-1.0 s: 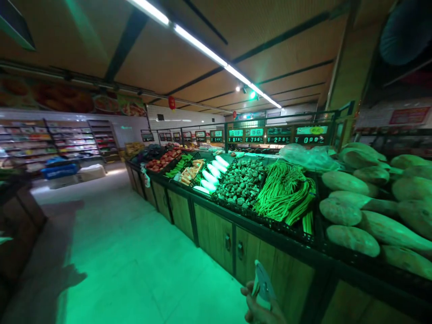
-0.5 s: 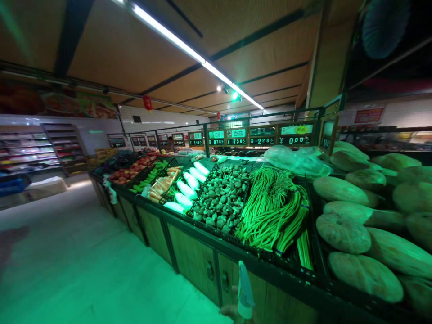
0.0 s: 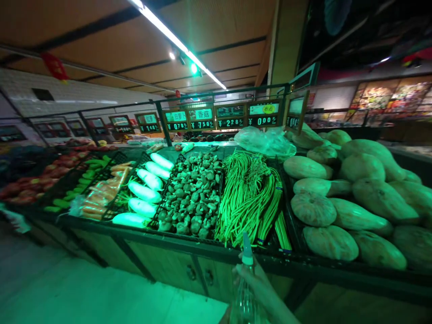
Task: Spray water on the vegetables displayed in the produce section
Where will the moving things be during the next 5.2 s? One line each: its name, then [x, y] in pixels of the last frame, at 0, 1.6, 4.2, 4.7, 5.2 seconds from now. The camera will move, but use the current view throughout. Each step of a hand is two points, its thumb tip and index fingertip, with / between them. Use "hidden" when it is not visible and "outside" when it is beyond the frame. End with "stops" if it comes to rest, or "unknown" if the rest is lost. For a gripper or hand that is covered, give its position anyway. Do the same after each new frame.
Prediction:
clear plastic spray bottle: [246, 293] [246, 226] hidden [159, 244] [159, 235]
left hand: [250, 295]/[255, 289] [236, 237]/[242, 229] unknown
right hand: [240, 264]/[240, 254] [250, 208]/[255, 209] unknown

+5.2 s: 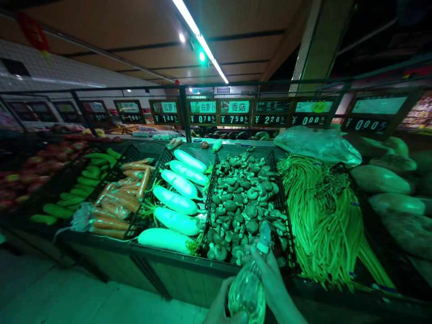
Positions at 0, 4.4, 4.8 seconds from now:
clear plastic spray bottle: [251, 281] [140, 287] [129, 269]
right hand: [252, 246]/[254, 241] [143, 262]/[154, 255] [138, 244]/[148, 239]

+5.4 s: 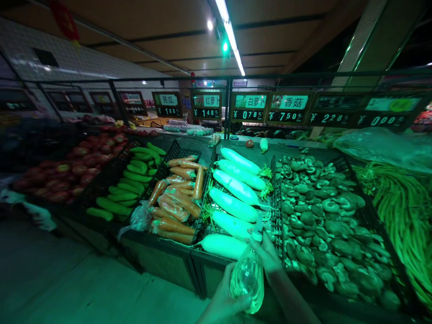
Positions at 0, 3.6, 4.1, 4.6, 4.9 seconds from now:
clear plastic spray bottle: [249, 269] [121, 249] [145, 233] [136, 222] [125, 219]
right hand: [250, 241]/[250, 231] [121, 234]/[132, 224] [157, 212]/[166, 211] [138, 201]/[142, 201] [120, 201]/[129, 193]

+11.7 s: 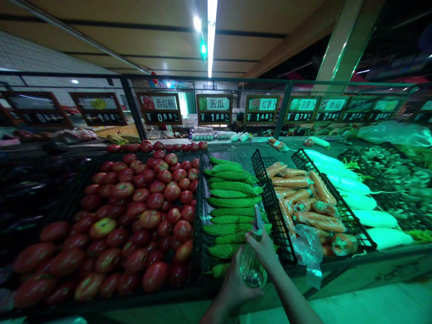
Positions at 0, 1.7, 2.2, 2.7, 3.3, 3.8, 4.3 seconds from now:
left hand: [264, 299]/[243, 247] [267, 308]/[248, 247] [266, 301]/[247, 248] [263, 299]/[247, 249] [266, 304]/[248, 249] [266, 304]/[249, 249] unknown
right hand: [247, 233]/[251, 225] [249, 244]/[252, 232] [246, 239]/[249, 229] [247, 240]/[249, 230] [246, 240]/[251, 230] stops

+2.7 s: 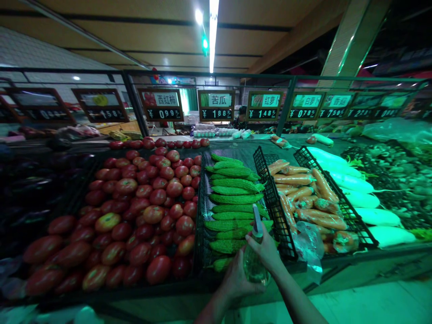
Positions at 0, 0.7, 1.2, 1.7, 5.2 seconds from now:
clear plastic spray bottle: [257, 256] [257, 255] [258, 256] [256, 258] outside
right hand: [248, 235]/[251, 226] [247, 236]/[252, 226] [248, 236]/[254, 225] [249, 239]/[254, 228] outside/[108, 320]

